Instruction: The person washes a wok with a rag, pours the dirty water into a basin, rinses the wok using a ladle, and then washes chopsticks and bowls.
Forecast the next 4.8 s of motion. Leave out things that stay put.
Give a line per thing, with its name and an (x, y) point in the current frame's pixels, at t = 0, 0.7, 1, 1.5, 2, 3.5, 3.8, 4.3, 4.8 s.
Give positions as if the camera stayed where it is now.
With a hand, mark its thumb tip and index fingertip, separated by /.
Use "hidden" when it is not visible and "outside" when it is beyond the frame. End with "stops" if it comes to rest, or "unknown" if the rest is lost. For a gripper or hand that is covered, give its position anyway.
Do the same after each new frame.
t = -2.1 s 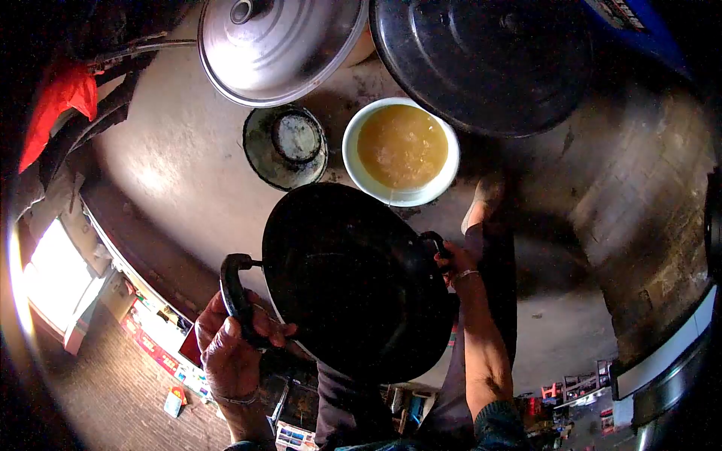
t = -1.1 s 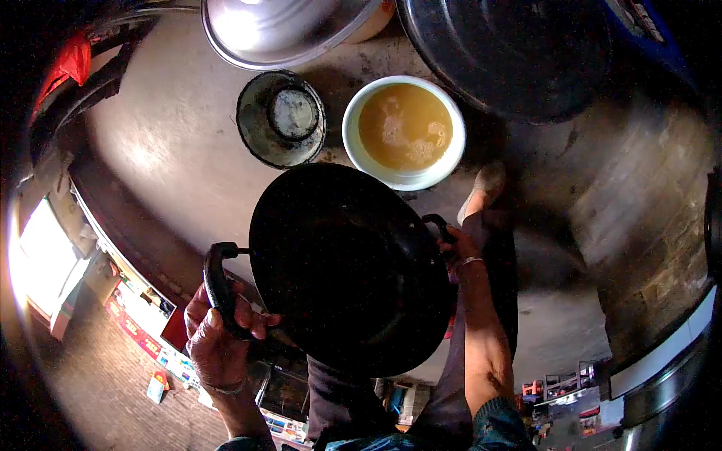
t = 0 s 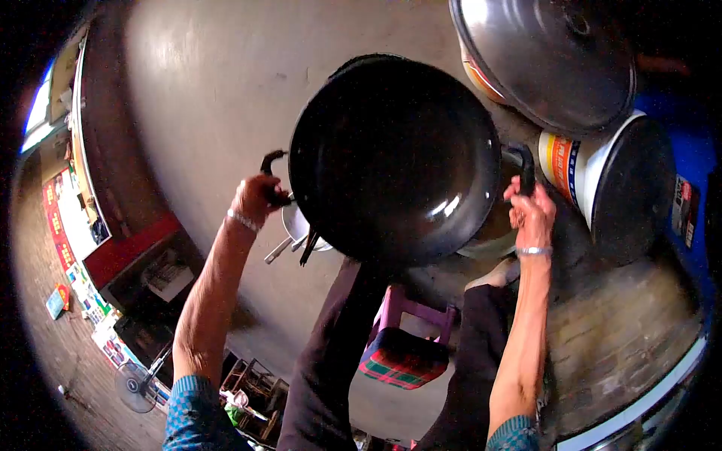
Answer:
black two-handled wok: (395, 160) (371, 124) (371, 122) (372, 119) (414, 136) stops
dark metal pot lid: (632, 189) (632, 189) (632, 189) (632, 189) (632, 189) (632, 189) (632, 189) (632, 189) (643, 217)
left hand: (276, 183)/(277, 183) (284, 146)/(284, 147) (286, 146)/(283, 150) (286, 151)/(285, 154) (314, 185)/(296, 166) unknown
right hand: (518, 197)/(516, 180) (476, 136)/(479, 124) (474, 129)/(478, 117) (474, 128)/(479, 113) (506, 211)/(506, 206) unknown

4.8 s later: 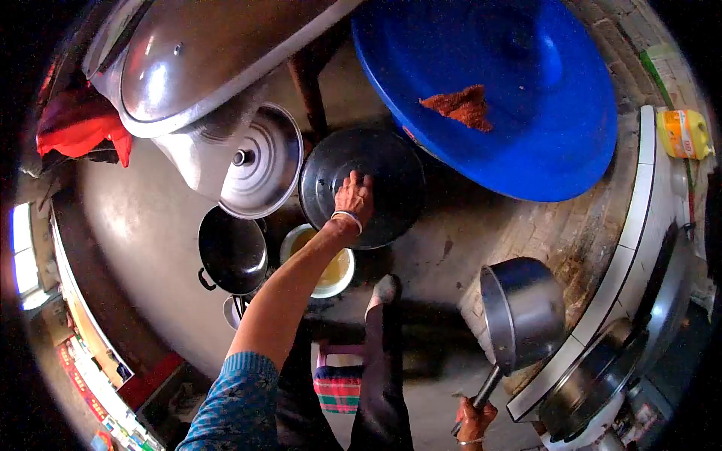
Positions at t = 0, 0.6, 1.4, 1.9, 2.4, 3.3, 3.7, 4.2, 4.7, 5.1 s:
long-handled steel ladle: (517, 329) (465, 309) (604, 91) (575, 46) (575, 47) (575, 47) (575, 47) (575, 47) (575, 47) hidden
dark metal pot lid: (362, 187) (339, 270) (345, 299) (397, 298) (416, 274) (447, 95) (444, 87) (440, 88) (440, 88) hidden
left hand: (366, 188)/(366, 180) (329, 285)/(329, 275) (326, 334)/(325, 320) (387, 337)/(387, 321) (399, 333)/(404, 310) (486, 72)/(493, 48) (480, 63)/(477, 45) (314, 345)/(318, 332) (274, 335)/(272, 327) (297, 299)/(290, 292)
right hand: (466, 397)/(470, 409) (436, 389)/(440, 398) (582, 205)/(581, 226) (568, 127)/(580, 139) (581, 190)/(592, 172) (517, 308)/(517, 300) (471, 325)/(472, 316) (389, 315)/(391, 308) (328, 287)/(331, 281) (341, 254)/(338, 238)

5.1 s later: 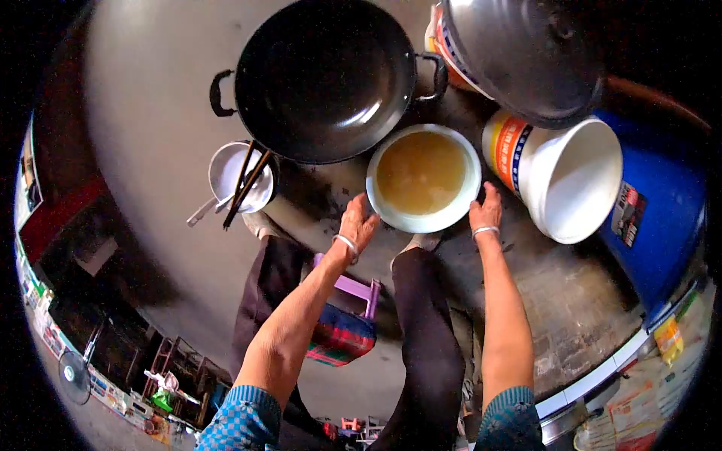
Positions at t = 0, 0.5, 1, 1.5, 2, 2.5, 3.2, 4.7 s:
black two-handled wok: (326, 79) (326, 79) (326, 79) (326, 79) (326, 79) (326, 79) (326, 79) (368, 167)
pale blue basin: (423, 178) (424, 178) (402, 214) (245, 248) (154, 188) (183, 154) stops
left hand: (378, 214)/(365, 195) (373, 195)/(368, 182) (344, 224)/(336, 214) (193, 266)/(188, 253) (132, 211)/(130, 203) (164, 177)/(165, 166) (183, 134)/(174, 117) (271, 133)/(277, 119)
right hand: (477, 202)/(488, 183) (476, 184)/(478, 174) (461, 222)/(465, 212) (318, 260)/(318, 247) (181, 176)/(181, 166) (204, 135)/(206, 129) (377, 101)/(384, 89) (450, 225)/(459, 220)

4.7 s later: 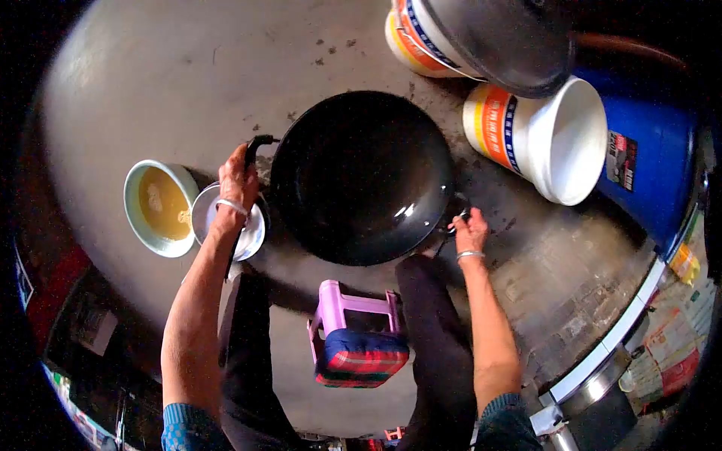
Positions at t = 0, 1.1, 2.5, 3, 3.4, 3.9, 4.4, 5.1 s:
long-handled steel ladle: hidden hidden hidden (692, 320) (683, 265) (613, 177) (597, 182) (609, 189)
white plastic bucket with orange label: (541, 138) (541, 138) (541, 138) (545, 130) (546, 140) (542, 164) (541, 173) (546, 175)
left hand: (251, 164)/(254, 148) (315, 297)/(310, 260) (569, 210)/(550, 203) (545, 172)/(532, 168) (540, 183)/(530, 174) (531, 210)/(519, 190) (519, 224)/(514, 204) (526, 224)/(520, 208)
right hand: (456, 218)/(463, 210) (567, 322)/(567, 311) (685, 240)/(686, 241) (612, 363)/(613, 366) (595, 335)/(597, 334) (568, 224)/(571, 227) (556, 226)/(558, 227) (548, 238)/(554, 239)

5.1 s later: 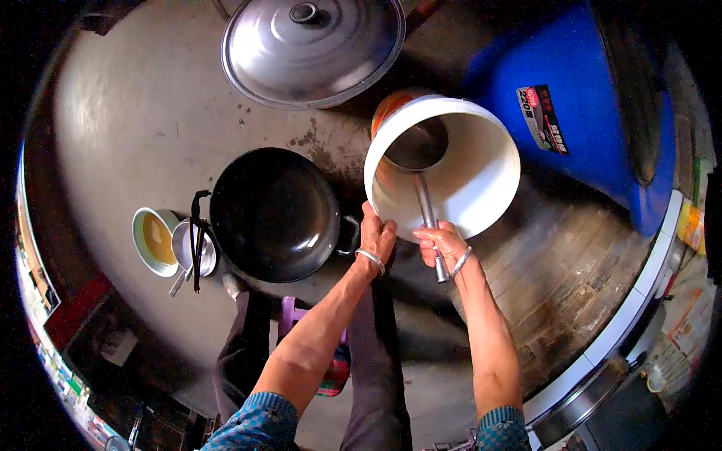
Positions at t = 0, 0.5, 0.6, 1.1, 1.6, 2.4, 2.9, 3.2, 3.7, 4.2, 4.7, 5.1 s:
long-handled steel ladle: (416, 152) (486, 158) (505, 162) (487, 217) (252, 288) (230, 270) (228, 262) (218, 268) (278, 267) (459, 120) (441, 122) (427, 154)
white plastic bucket with orange label: (442, 167) (441, 136) (435, 122) (438, 125) (438, 125) (438, 125) (438, 125) (438, 125) (438, 125) (439, 122) (443, 155) (447, 166)
left hand: (390, 222)/(383, 207) (402, 184)/(390, 175) (407, 175)/(393, 171) (370, 205)/(355, 190) (233, 310)/(229, 296) (218, 316)/(215, 304) (218, 311)/(218, 300) (220, 310)/(219, 298) (255, 288)/(251, 272) (412, 164)/(386, 159) (389, 204)/(378, 175) (390, 216)/(376, 183)
right hand: (416, 232)/(428, 233) (453, 276)/(460, 274) (461, 287)/(469, 285) (455, 353)/(467, 353) (348, 377)/(359, 379) (334, 354)/(345, 353) (338, 348)/(347, 347) (340, 343)/(345, 338) (402, 380)/(415, 382) (489, 238)/(498, 239) (470, 187)/(470, 160) (450, 217)/(455, 189)

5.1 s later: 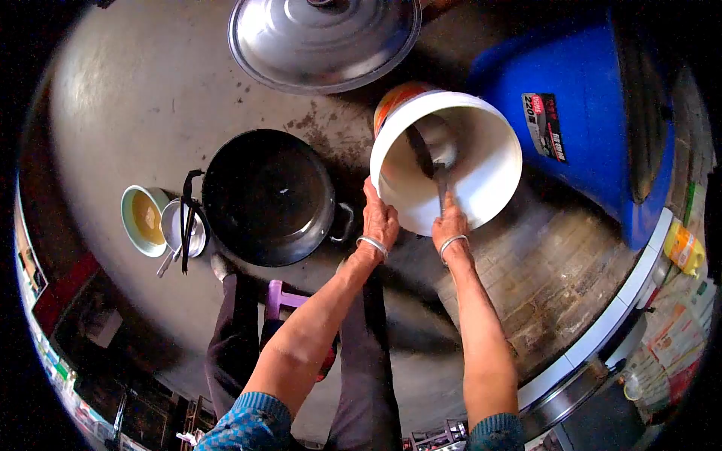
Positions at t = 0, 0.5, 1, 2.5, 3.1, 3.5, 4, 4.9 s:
long-handled steel ladle: (433, 151) (423, 133) (496, 158) (270, 237) (420, 315) (704, 230) (681, 154) hidden
white plastic bucket with orange label: (446, 161) (445, 148) (433, 126) (444, 132) stops
left hand: (388, 207)/(377, 174) (395, 193)/(386, 169) (411, 168)/(386, 143) (204, 315)/(203, 301) (212, 319)/(214, 301) (221, 322)/(219, 306) (235, 327)/(229, 311) (211, 314)/(207, 304)
right hand: (446, 212)/(454, 186) (435, 214)/(439, 189) (491, 300)/(506, 256) (321, 347)/(323, 335) (451, 430)/(460, 431) (634, 322)/(633, 336) (648, 203)/(645, 212) (175, 245)/(160, 236)

